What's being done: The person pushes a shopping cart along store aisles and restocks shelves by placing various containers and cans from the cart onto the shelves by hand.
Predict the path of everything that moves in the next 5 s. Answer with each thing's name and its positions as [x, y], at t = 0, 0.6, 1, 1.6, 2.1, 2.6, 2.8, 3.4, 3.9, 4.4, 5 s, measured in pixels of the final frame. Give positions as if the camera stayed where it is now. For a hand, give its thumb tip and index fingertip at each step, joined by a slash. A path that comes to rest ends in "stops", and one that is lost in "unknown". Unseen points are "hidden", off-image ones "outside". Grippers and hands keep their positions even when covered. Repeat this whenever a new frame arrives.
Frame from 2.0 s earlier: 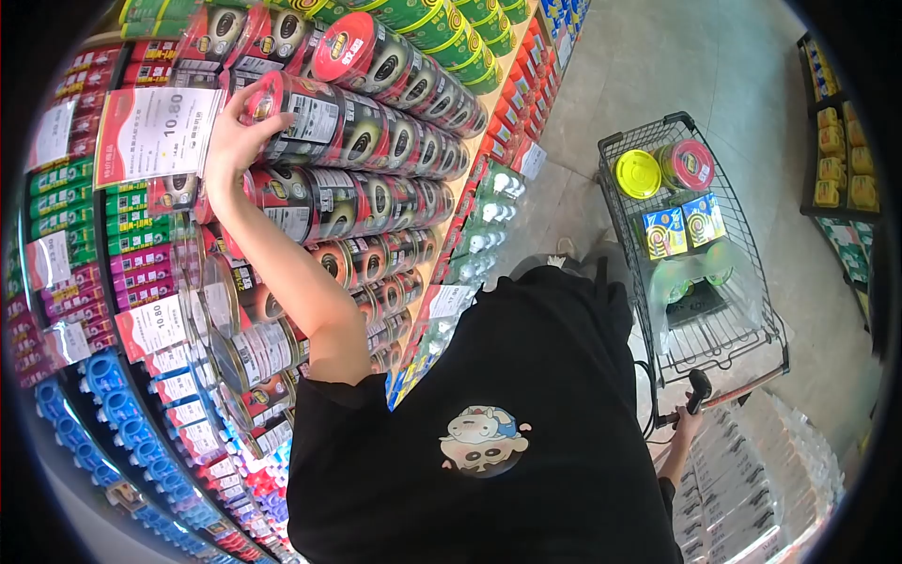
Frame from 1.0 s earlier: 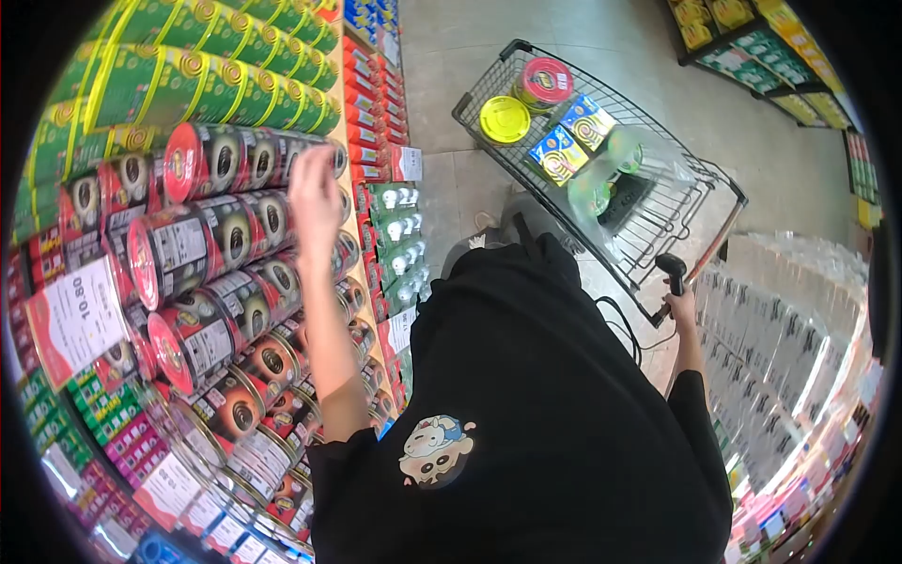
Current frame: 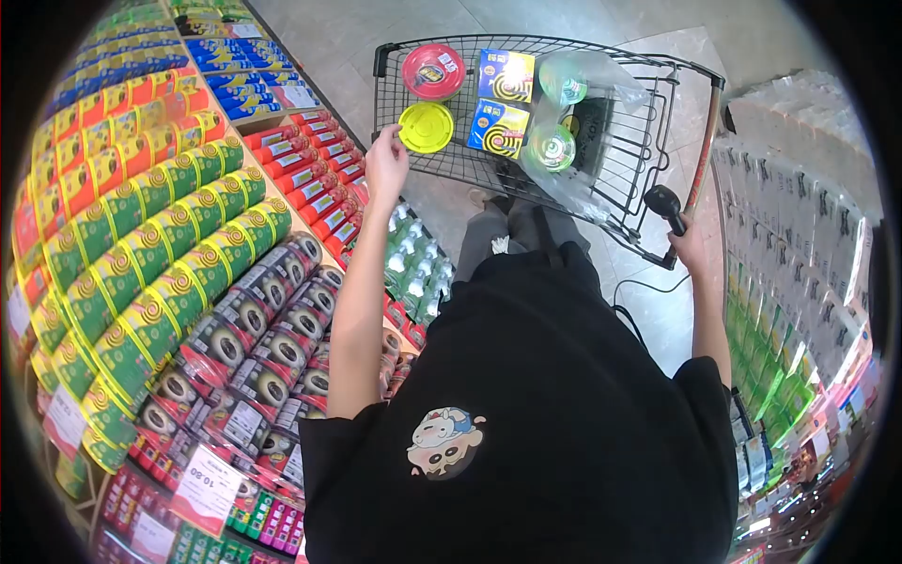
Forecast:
black wire shopping cart: [543, 134] [563, 132] [560, 133] [552, 117] [550, 116] [553, 116] [554, 118] [553, 119] [552, 120] [550, 125] [546, 119]
black handheld scanner: [667, 207] [668, 204] [668, 203] [678, 186] [676, 183] [677, 184] [677, 184] [677, 187] stops
red-lidded black can: [433, 73] [437, 68] [433, 76] [299, 160] [182, 391] [185, 389] [187, 382] [188, 383] [189, 383] [195, 388] [195, 388]
left hand: [399, 147]/[397, 126] [474, 73]/[424, 39] [450, 74]/[404, 47] [314, 188]/[236, 142] [183, 407]/[142, 381] [178, 396]/[149, 384] [180, 392]/[154, 379] [180, 391]/[154, 377] [180, 390]/[153, 377] [204, 394]/[184, 387] [428, 323]/[423, 311]
right hand: [672, 237]/[670, 220] [680, 230]/[679, 210] [680, 229]/[679, 208] [686, 215]/[678, 194] [684, 213]/[677, 193] [685, 213]/[677, 195] [685, 215]/[678, 197] [683, 215]/[677, 196] [684, 219]/[677, 201] [683, 218]/[678, 201] [684, 227]/[676, 209]

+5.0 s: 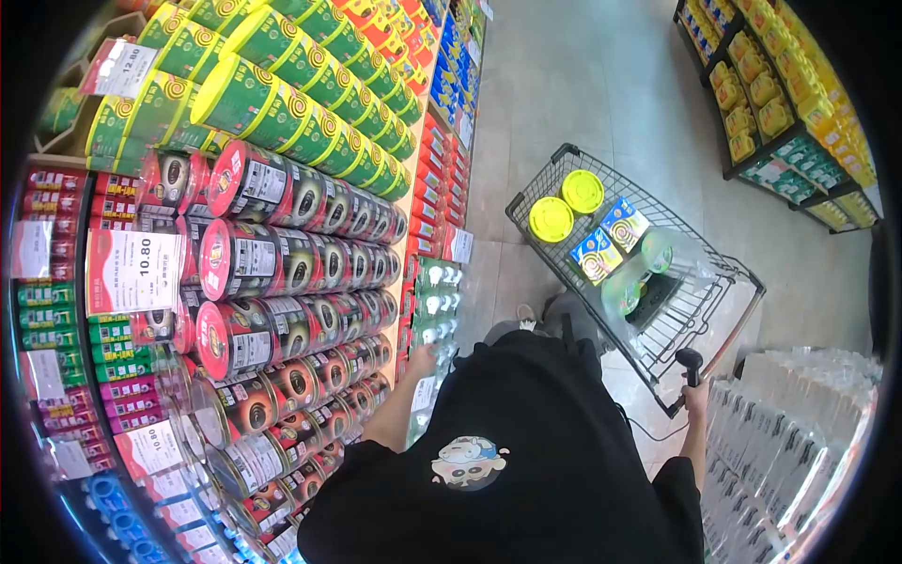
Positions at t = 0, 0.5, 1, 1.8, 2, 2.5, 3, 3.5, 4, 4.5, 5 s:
black wire shopping cart: [634, 268] [640, 255] [649, 233] [662, 165] [669, 160] [670, 139] [671, 126] [665, 130] [669, 132] [664, 147] [660, 155]
black handheld scanner: [691, 364] [692, 353] [693, 322] [691, 235] [682, 219] [678, 201] [680, 201] [686, 207] [693, 208] [693, 212] [693, 218]
green tub with yellow lid: [551, 220] [551, 220] [551, 220] [551, 220] [551, 220] [551, 220] [551, 220] [551, 220] [551, 220] [606, 106] [599, 106]
left hand: [434, 359]/[435, 348] [454, 353]/[457, 344] [439, 375]/[441, 358] [523, 295]/[524, 282] [613, 266]/[626, 246] [639, 237]/[652, 221] [634, 239]/[656, 216] [631, 218]/[661, 217] [607, 95]/[608, 80] [633, 93]/[634, 66] [630, 91]/[628, 69]
right hand: [686, 391]/[685, 376] [687, 377]/[687, 363] [687, 345]/[686, 336] [683, 254]/[682, 258] [672, 236]/[671, 239] [667, 222]/[666, 228] [668, 218]/[668, 224] [676, 224]/[676, 226] [686, 222]/[686, 220] stops

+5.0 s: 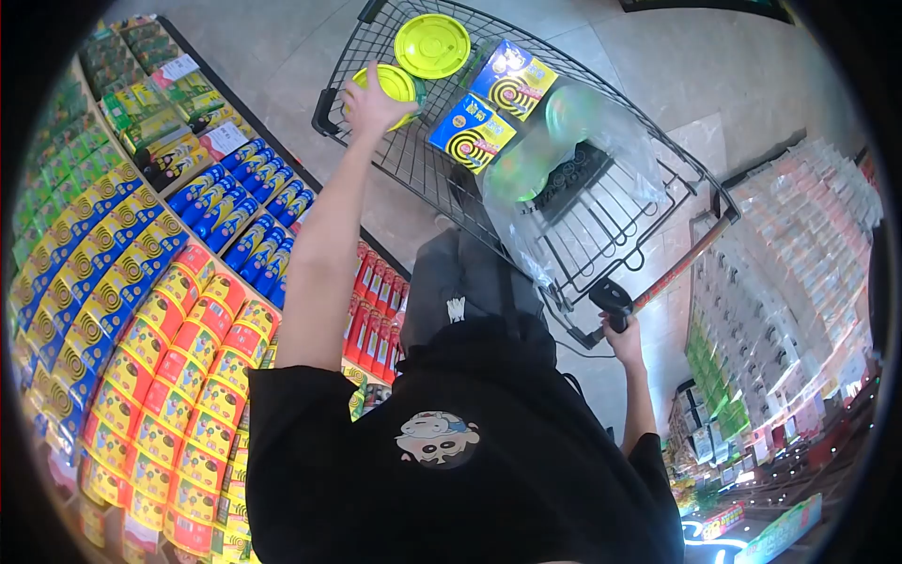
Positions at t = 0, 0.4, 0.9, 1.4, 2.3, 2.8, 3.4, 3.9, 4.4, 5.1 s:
black wire shopping cart: [528, 158] [547, 160] [511, 196] [521, 189] [505, 203] [520, 198] [543, 179] [548, 169] [543, 164] [579, 162]
black handheld scanner: [612, 302] [613, 299] [611, 287] [614, 275] [609, 297] [610, 295] [611, 302] [609, 301] [605, 304] [610, 298]
green tub with yellow lid: [386, 96] [368, 110] [263, 533] [265, 563] [227, 536] [230, 546] hidden hidden hidden hidden
green tub with yellow lid: [433, 47] [433, 47] [433, 47] [433, 47] [433, 47] [433, 47] [433, 47] [433, 47] [460, 32] [380, 118]
left hand: [414, 110]/[374, 64] [373, 132]/[328, 73] outside/[222, 552] outside [227, 554]/[219, 557] outside [207, 413]/[202, 407] [453, 75]/[426, 30] [502, 49]/outside [393, 163]/[313, 83]
right hand: [606, 325]/[604, 316] [604, 327]/[605, 315] [599, 307]/[597, 293] [604, 299]/[601, 285] [601, 321]/[598, 306] [601, 316]/[599, 303] [598, 329]/[598, 319] [605, 327]/[603, 316] [602, 326]/[606, 320] [602, 324]/[600, 314]

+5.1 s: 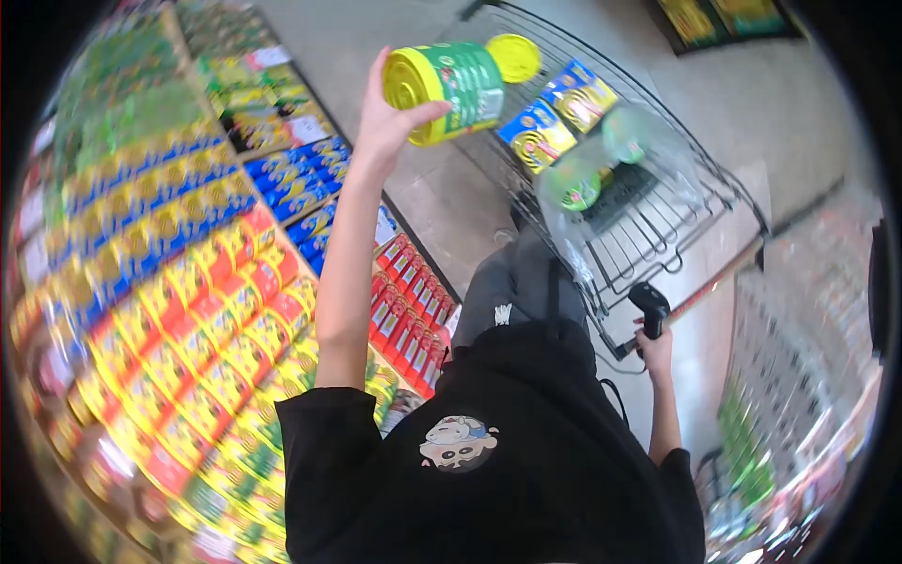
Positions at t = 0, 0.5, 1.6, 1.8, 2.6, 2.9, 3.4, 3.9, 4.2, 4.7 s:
black wire shopping cart: [620, 169] [566, 186] [559, 197] [565, 184] [567, 183] [565, 184] [555, 192] [576, 184] [568, 159] [560, 142]
black handheld scanner: [650, 306] [651, 294] [648, 294] [654, 282] [657, 279] [654, 284] [651, 289] [648, 284] [641, 257] [618, 221]
green tub with yellow lid: [444, 93] [239, 445] [245, 506] [248, 511] [250, 513] [247, 505] [248, 506] [247, 499] [247, 504] [247, 507]
left hand: [451, 109]/[395, 52] [275, 518]/[206, 514] [242, 529]/[233, 531] [242, 532]/[238, 538] [245, 543]/[242, 547] [240, 534]/[239, 538] [245, 536]/[242, 541] [240, 530]/[239, 535] [242, 533]/[241, 538] [245, 538]/[243, 544]
right hand: [640, 333]/[639, 323] [640, 322]/[637, 307] [639, 322]/[636, 307] [643, 310]/[640, 296] [647, 308]/[643, 293] [645, 312]/[641, 296] [642, 317]/[640, 304] [636, 311]/[634, 302] [629, 284]/[627, 277] [603, 248]/[605, 249]

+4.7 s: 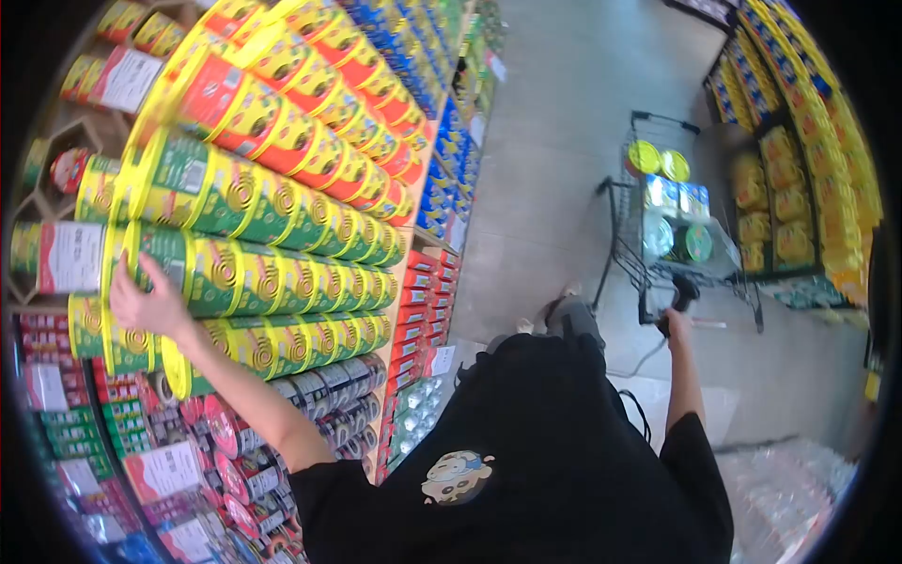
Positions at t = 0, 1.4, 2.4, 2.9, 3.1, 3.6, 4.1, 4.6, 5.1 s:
black wire shopping cart: [679, 226] [676, 246] [652, 239] [639, 225] [638, 223] [632, 206] [633, 189] [644, 198] [634, 209]
black handheld scanner: [684, 293] [674, 342] [681, 343] [685, 326] [684, 323] [685, 299] [689, 287] [691, 276] [688, 284]
left hand: [139, 250]/[124, 252] [591, 218]/[621, 212] [576, 259]/[608, 242] [574, 253]/[597, 235] [572, 244]/[592, 227] [560, 211]/[589, 203] [574, 195]/[592, 188] [577, 177]/[600, 172] [589, 140]/[592, 127]
right hand: [666, 308]/[663, 313] [661, 365]/[662, 361] [671, 367]/[671, 356] [675, 351]/[675, 343] [673, 348]/[672, 340] [676, 318]/[674, 313] [681, 307]/[678, 303] [684, 293]/[682, 287] [683, 297]/[683, 292]

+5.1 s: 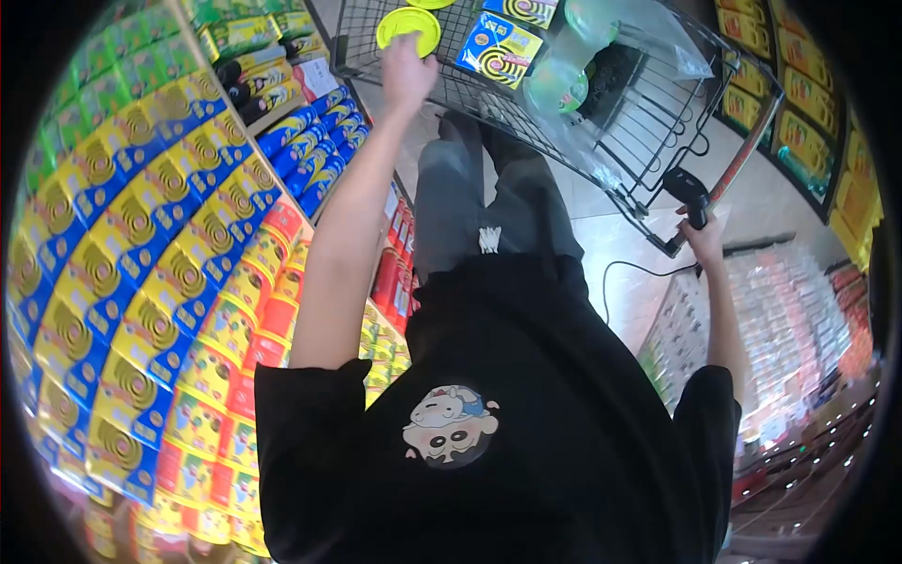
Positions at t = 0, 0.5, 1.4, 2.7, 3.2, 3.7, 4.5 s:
black wire shopping cart: [564, 85] [537, 88] [576, 55] [549, 56] [543, 57] [546, 58] [572, 67]
black handheld scanner: [688, 195] [689, 200] [693, 189] [681, 173] [681, 178] [682, 185] [684, 195]
red and yellow tub with yellow lid: [407, 34] [416, 30] [374, 15] [240, 554] [234, 537] [232, 535] [214, 539]
left hand: [432, 56]/[417, 32] [446, 41]/[404, 1] [428, 15]/outside outside outside/[208, 554] [236, 556]/[217, 558] [465, 131]/[478, 98]
right hand: [686, 223]/[684, 211] [686, 219]/[685, 212] [688, 223]/[691, 219] [671, 201]/[665, 192] [673, 206]/[668, 196] [680, 223]/[676, 211] [680, 229]/[678, 216]

